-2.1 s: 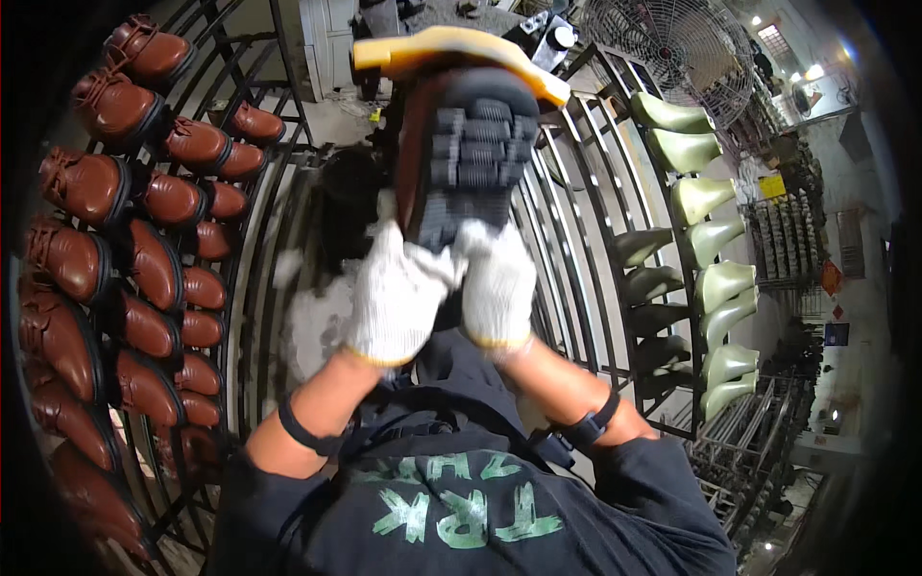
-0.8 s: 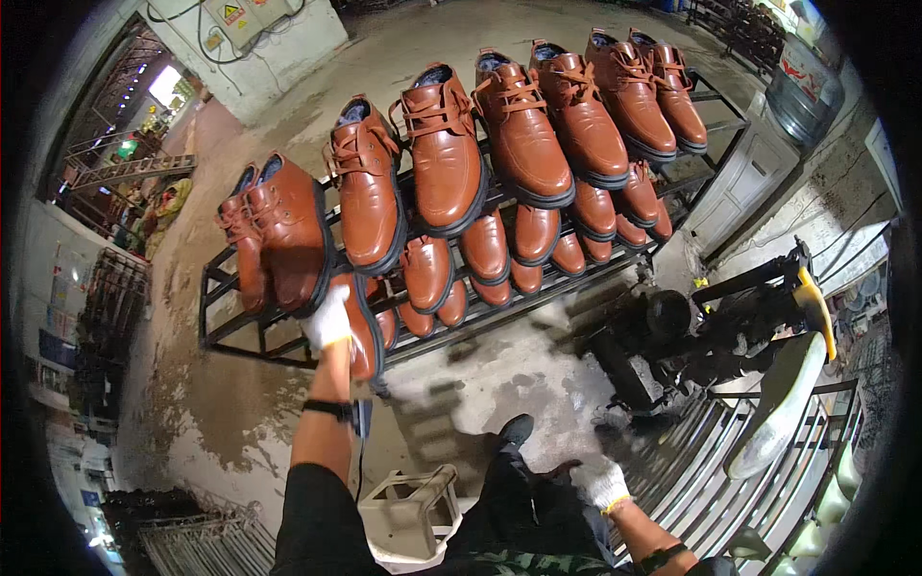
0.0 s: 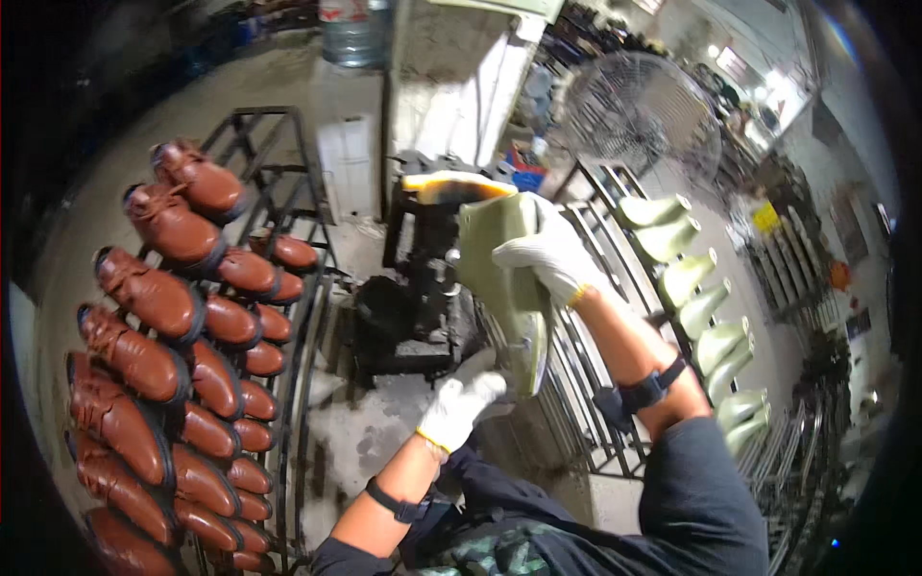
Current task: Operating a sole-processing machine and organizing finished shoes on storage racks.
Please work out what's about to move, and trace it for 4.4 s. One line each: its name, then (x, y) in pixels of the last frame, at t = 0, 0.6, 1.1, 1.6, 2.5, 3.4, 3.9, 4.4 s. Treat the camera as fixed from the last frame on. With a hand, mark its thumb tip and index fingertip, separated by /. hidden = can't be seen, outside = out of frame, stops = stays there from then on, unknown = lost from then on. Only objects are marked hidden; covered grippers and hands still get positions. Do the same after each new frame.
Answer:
pale green shoe last: (507, 288) (617, 313) hidden hidden hidden hidden hidden hidden
brown leather shoe: (287, 252) (287, 252) (287, 252) (285, 261) (341, 341) (446, 429) (495, 352) (488, 274)
left hand: (489, 386)/(499, 380) (494, 414)/(491, 410) (314, 351)/(301, 353) (357, 497)/(357, 502) (341, 349)/(336, 350) (409, 427)/(402, 412) (331, 400)/(331, 392) (396, 417)/(392, 407)
right hand: (503, 258)/(509, 217) (602, 314)/(600, 318) (553, 342)/(556, 332) (300, 250)/(306, 254) (384, 391)/(399, 364) (478, 382)/(452, 372) (522, 312)/(525, 288) (485, 245)/(506, 216)

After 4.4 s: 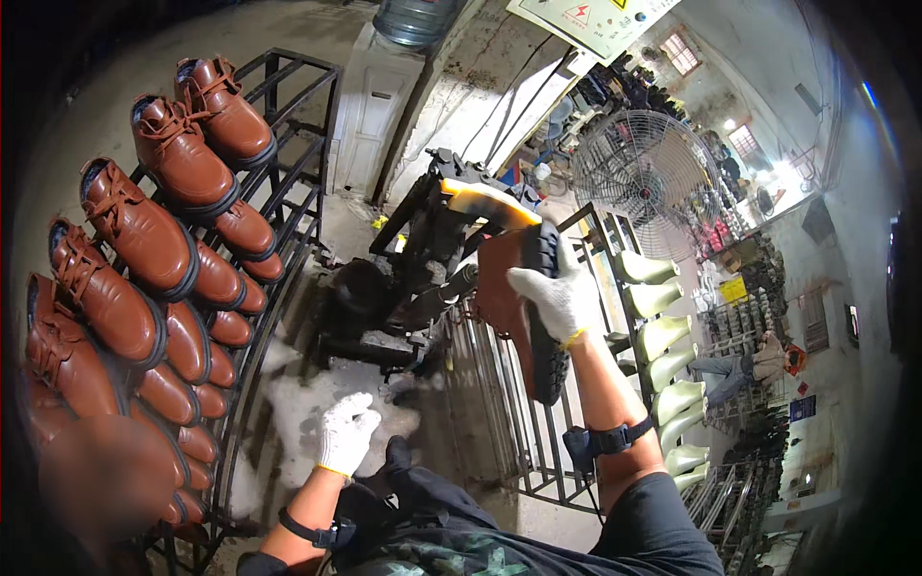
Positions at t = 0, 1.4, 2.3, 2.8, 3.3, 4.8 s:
brown leather shoe: (521, 305) (486, 314) (503, 344) (507, 342) (404, 477) (283, 212)
left hand: (375, 418)/(371, 407) (452, 332)/(459, 323) (524, 292)/(527, 284) (521, 312)/(521, 301) (349, 454)/(356, 438) (279, 220)/(268, 204)
right hand: (517, 275)/(538, 250) (469, 354)/(459, 345) (478, 337)/(464, 327) (468, 364)/(469, 334) (435, 498)/(409, 446) (478, 456)/(478, 460)

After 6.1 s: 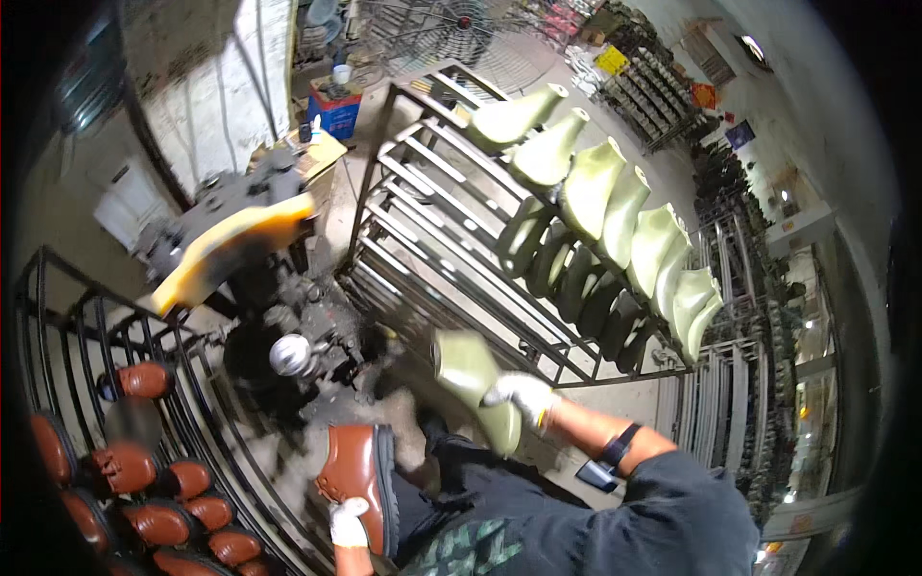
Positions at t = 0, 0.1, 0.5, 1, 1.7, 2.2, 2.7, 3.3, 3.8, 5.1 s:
pale green shoe last: (477, 386) (484, 406) (572, 388) hidden hidden hidden hidden hidden hidden hidden
brown leather shoe: (360, 482) (372, 481) (444, 437) (484, 411) (457, 422) (357, 391) (329, 381) (305, 430) (338, 415) (324, 516)
left hand: (359, 499)/(355, 485) (366, 499)/(362, 484) (440, 457)/(427, 426) (503, 438)/(466, 412) (443, 543)/(442, 548) (350, 508)/(338, 499) (254, 377)/(255, 350) (303, 446)/(270, 399) (369, 441)/(332, 409) (306, 514)/(303, 519)
right hand: (494, 402)/(484, 394) (501, 405)/(487, 400) (580, 374)/(571, 366) (495, 394)/(472, 385) (466, 378)/(444, 333) (344, 330)/(335, 234) (265, 362)/(274, 242) (308, 456)/(292, 408) (378, 435)/(354, 439) (372, 462)/(362, 447)

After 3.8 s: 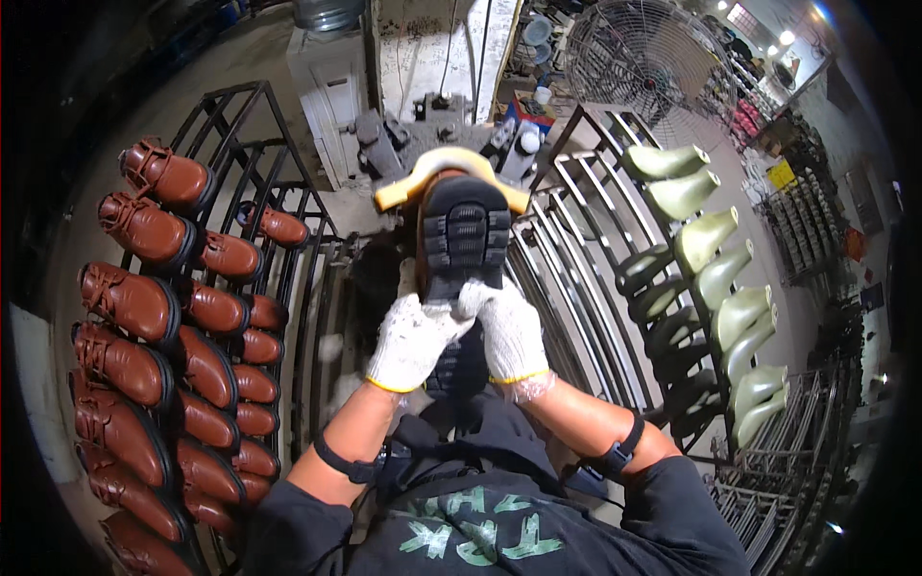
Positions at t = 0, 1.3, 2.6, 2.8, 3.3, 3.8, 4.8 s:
brown leather shoe: (461, 274) (359, 395) (273, 257) stops
pale green shoe last: hidden (494, 272) (520, 267) (461, 235) (550, 364) (641, 408) hidden
brown leather shoe: (264, 311) (264, 311) (272, 335) (328, 350) (428, 406) (530, 383) (502, 371)
left hand: (457, 332)/(450, 287) (346, 384)/(338, 389) (242, 334)/(236, 332) (322, 356)/(325, 352) (408, 408)/(407, 391) (502, 397)/(491, 373) (428, 372)/(429, 372)
right hand: (481, 297)/(462, 293) (433, 377)/(432, 368) (561, 250)/(554, 241) (469, 242)/(498, 165) (556, 385)/(540, 381) (627, 407)/(629, 402) (527, 348)/(518, 315)

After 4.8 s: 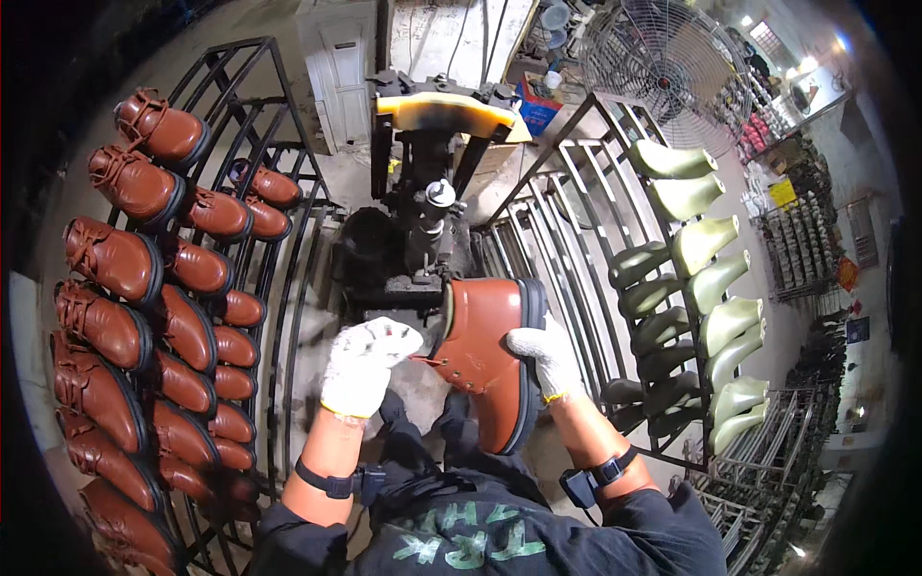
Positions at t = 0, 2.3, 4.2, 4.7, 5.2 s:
brown leather shoe: (490, 357) (464, 245) (585, 264) (535, 275) (513, 311)
left hand: (413, 350)/(414, 350) (450, 296)/(434, 290) (485, 185)/(482, 174) (501, 182)/(493, 153) (493, 204)/(496, 174)
right hand: (516, 335)/(509, 300) (452, 281)/(450, 268) (454, 317)/(459, 309) (466, 154)/(447, 137) (523, 210)/(518, 188)

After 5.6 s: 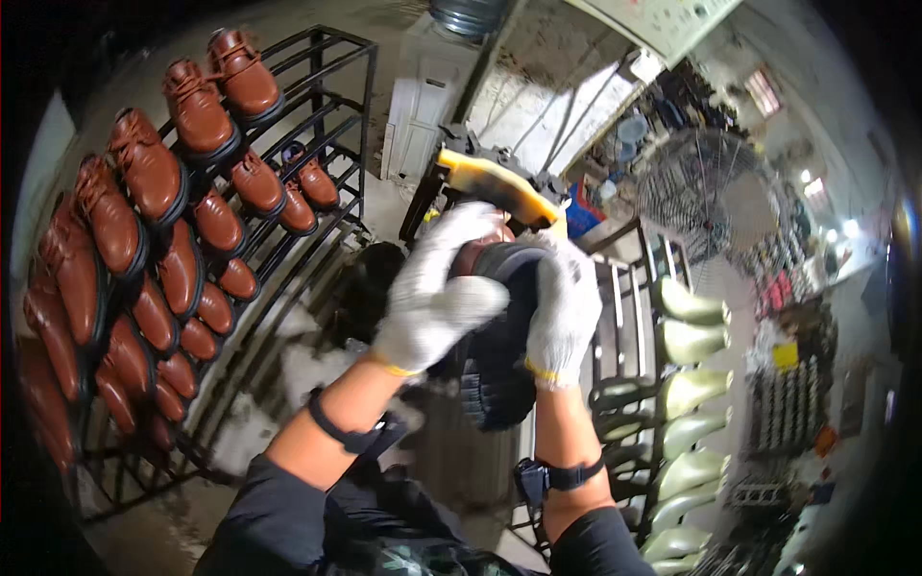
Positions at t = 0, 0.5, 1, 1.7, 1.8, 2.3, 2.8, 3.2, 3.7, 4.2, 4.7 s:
brown leather shoe: (500, 324) (527, 309) (539, 310) (514, 313) (493, 310) (484, 314) (477, 361) (544, 323) (527, 278) (480, 315) (482, 344)
left hand: (481, 282)/(464, 225) (479, 336)/(481, 307) (448, 299)/(446, 300) (422, 349)/(419, 323) (456, 349)/(438, 287) (469, 357)/(425, 287) (465, 379)/(432, 314) (529, 395)/(478, 297) (537, 357)/(487, 265) (458, 327)/(439, 248) (504, 290)/(518, 258)
right hand: (528, 270)/(546, 242) (496, 358)/(597, 287) (530, 369)/(600, 297) (495, 359)/(550, 300) (490, 372)/(506, 336) (463, 387)/(458, 367) (455, 405)/(457, 378) (542, 394)/(530, 373) (548, 321)/(523, 306) (471, 348)/(471, 321) (478, 312)/(508, 257)

